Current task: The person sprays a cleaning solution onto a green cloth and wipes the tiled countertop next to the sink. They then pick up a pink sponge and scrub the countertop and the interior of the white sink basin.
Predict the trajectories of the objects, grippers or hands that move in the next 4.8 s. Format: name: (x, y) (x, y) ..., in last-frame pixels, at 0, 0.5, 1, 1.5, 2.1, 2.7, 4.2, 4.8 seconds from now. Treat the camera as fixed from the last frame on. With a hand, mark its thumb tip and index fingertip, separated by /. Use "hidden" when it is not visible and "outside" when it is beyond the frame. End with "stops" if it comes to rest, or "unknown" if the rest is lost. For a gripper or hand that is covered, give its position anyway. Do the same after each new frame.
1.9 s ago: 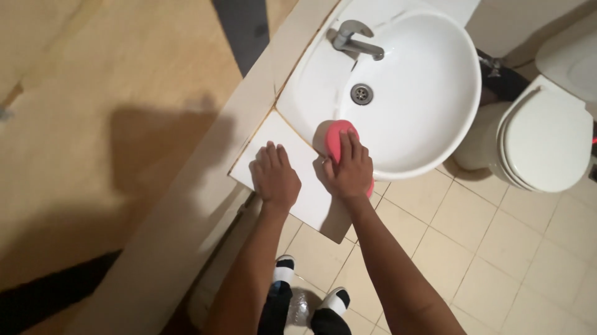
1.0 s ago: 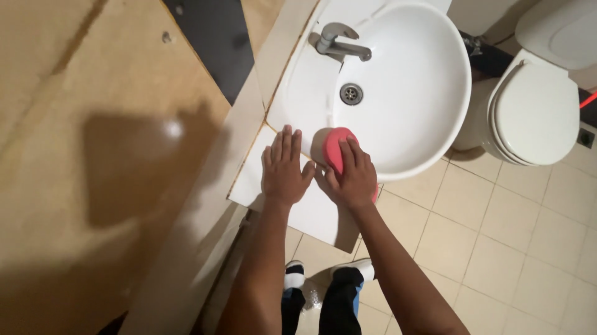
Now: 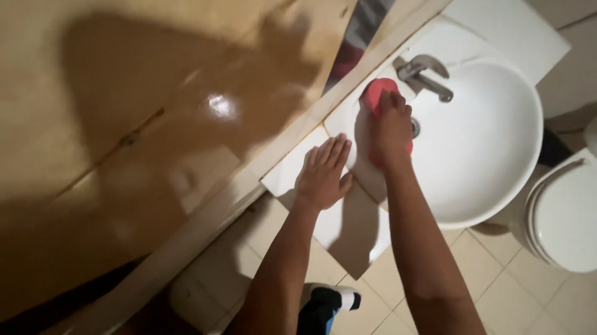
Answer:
pink sponge: (387, 121) (370, 168) (375, 145) (372, 194) (368, 210) (380, 174) (386, 158) (376, 135)
left hand: (348, 178)/(345, 143) (336, 172)/(338, 141) (342, 168)/(342, 135) (339, 173)/(340, 138) (334, 177)/(340, 140) (341, 167)/(341, 139) stops
right hand: (369, 110)/(382, 94) (356, 162)/(363, 140) (360, 134)/(370, 116) (357, 191)/(368, 164) (353, 207)/(364, 181) (359, 172)/(375, 144) (374, 144)/(383, 129) (362, 132)/(371, 111)

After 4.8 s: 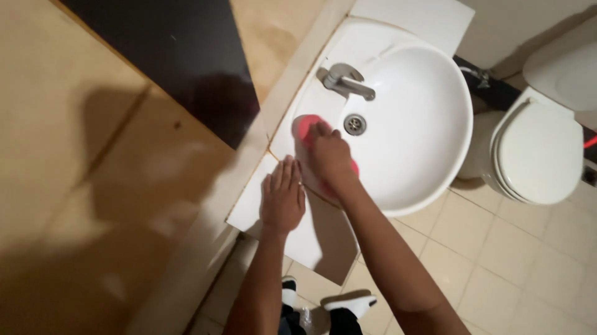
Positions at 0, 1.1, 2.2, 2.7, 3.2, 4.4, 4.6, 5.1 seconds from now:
pink sponge: (326, 149) (333, 123) (353, 202) (362, 209) (381, 214) (374, 210) (360, 210) (355, 204)
right hand: (313, 149)/(316, 128) (315, 114)/(323, 94) (340, 203)/(345, 176) (350, 207)/(356, 181) (377, 200)/(378, 184) (361, 201)/(365, 180) (346, 208)/(354, 180) (340, 203)/(348, 174)

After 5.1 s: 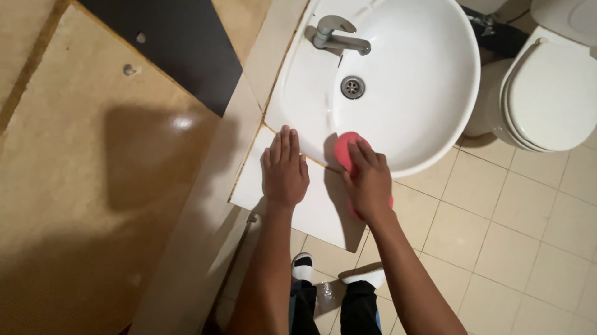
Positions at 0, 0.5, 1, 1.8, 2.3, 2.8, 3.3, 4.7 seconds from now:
pink sponge: (361, 174) (361, 178) (348, 150) (379, 164) (378, 163) (376, 166) stops
right hand: (345, 175)/(350, 143) (346, 180)/(353, 148) (334, 144)/(334, 116) (351, 155)/(369, 135) (356, 166)/(370, 146) (364, 162)/(370, 153) (364, 164)/(371, 154) (362, 170)/(368, 157)

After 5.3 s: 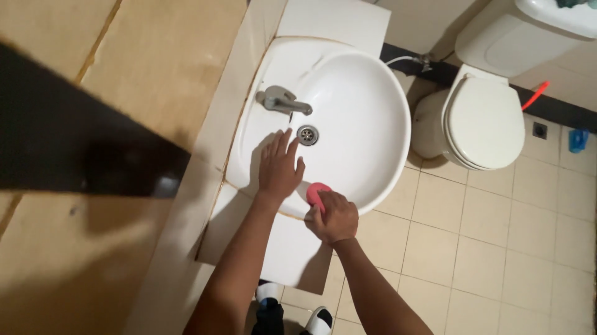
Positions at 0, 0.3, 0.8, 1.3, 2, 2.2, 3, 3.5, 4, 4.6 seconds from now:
pink sponge: (326, 204) (327, 207) (329, 207) (330, 205) (338, 203) (349, 174) (332, 176) (316, 165) (345, 150) (354, 166)
left hand: (300, 159)/(298, 139) (299, 158)/(292, 130) (297, 159)/(292, 140) (297, 155)/(292, 141) (293, 153)/(292, 126) (295, 154)/(292, 126) (290, 156)/(293, 127) (290, 153)/(297, 129) (288, 151)/(296, 139) (288, 154)/(296, 142)
right hand: (316, 207)/(320, 193) (317, 212)/(321, 196) (319, 211)/(323, 196) (318, 208)/(324, 192) (326, 208)/(332, 185) (341, 173)/(353, 148) (324, 181)/(312, 161) (300, 168)/(296, 152) (337, 153)/(330, 134) (347, 177)/(335, 153)

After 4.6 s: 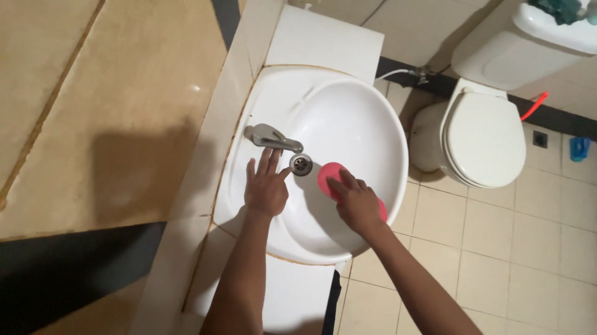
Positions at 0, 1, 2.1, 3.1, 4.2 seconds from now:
pink sponge: (351, 195) (375, 195) (375, 190) (350, 177) (352, 159)
left hand: (281, 183)/(289, 169) (286, 173)/(287, 164) (344, 184)/(341, 165) (340, 184)/(344, 151) (340, 159)/(345, 149)
right hand: (344, 206)/(330, 180) (362, 200)/(361, 180) (362, 198)/(358, 177) (355, 191)/(348, 167) (360, 171)/(356, 158)

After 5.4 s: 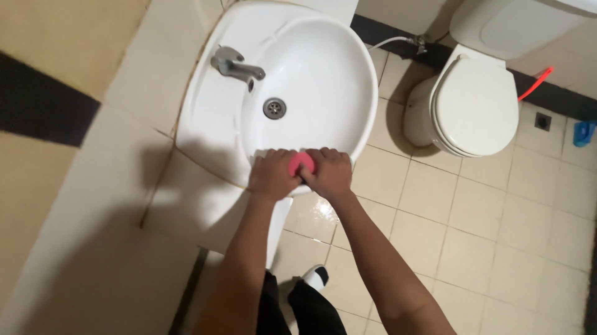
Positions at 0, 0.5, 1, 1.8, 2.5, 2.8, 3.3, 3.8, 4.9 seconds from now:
pink sponge: (302, 166) (298, 167) (299, 165) (322, 148) (328, 151) (317, 163) stops
left hand: (303, 174)/(297, 157) (299, 174)/(290, 155) (295, 177)/(290, 154) (297, 173)/(290, 146) (296, 173)/(288, 149) (295, 172)/(288, 149) (293, 170)/(287, 163) (293, 170)/(288, 167) (275, 185)/(276, 165)
right hand: (301, 167)/(307, 153) (296, 168)/(306, 153) (293, 169)/(305, 150) (327, 152)/(322, 141) (323, 163)/(327, 144) (311, 176)/(314, 154) (301, 174)/(309, 157) (297, 172)/(308, 154) (303, 175)/(313, 156)

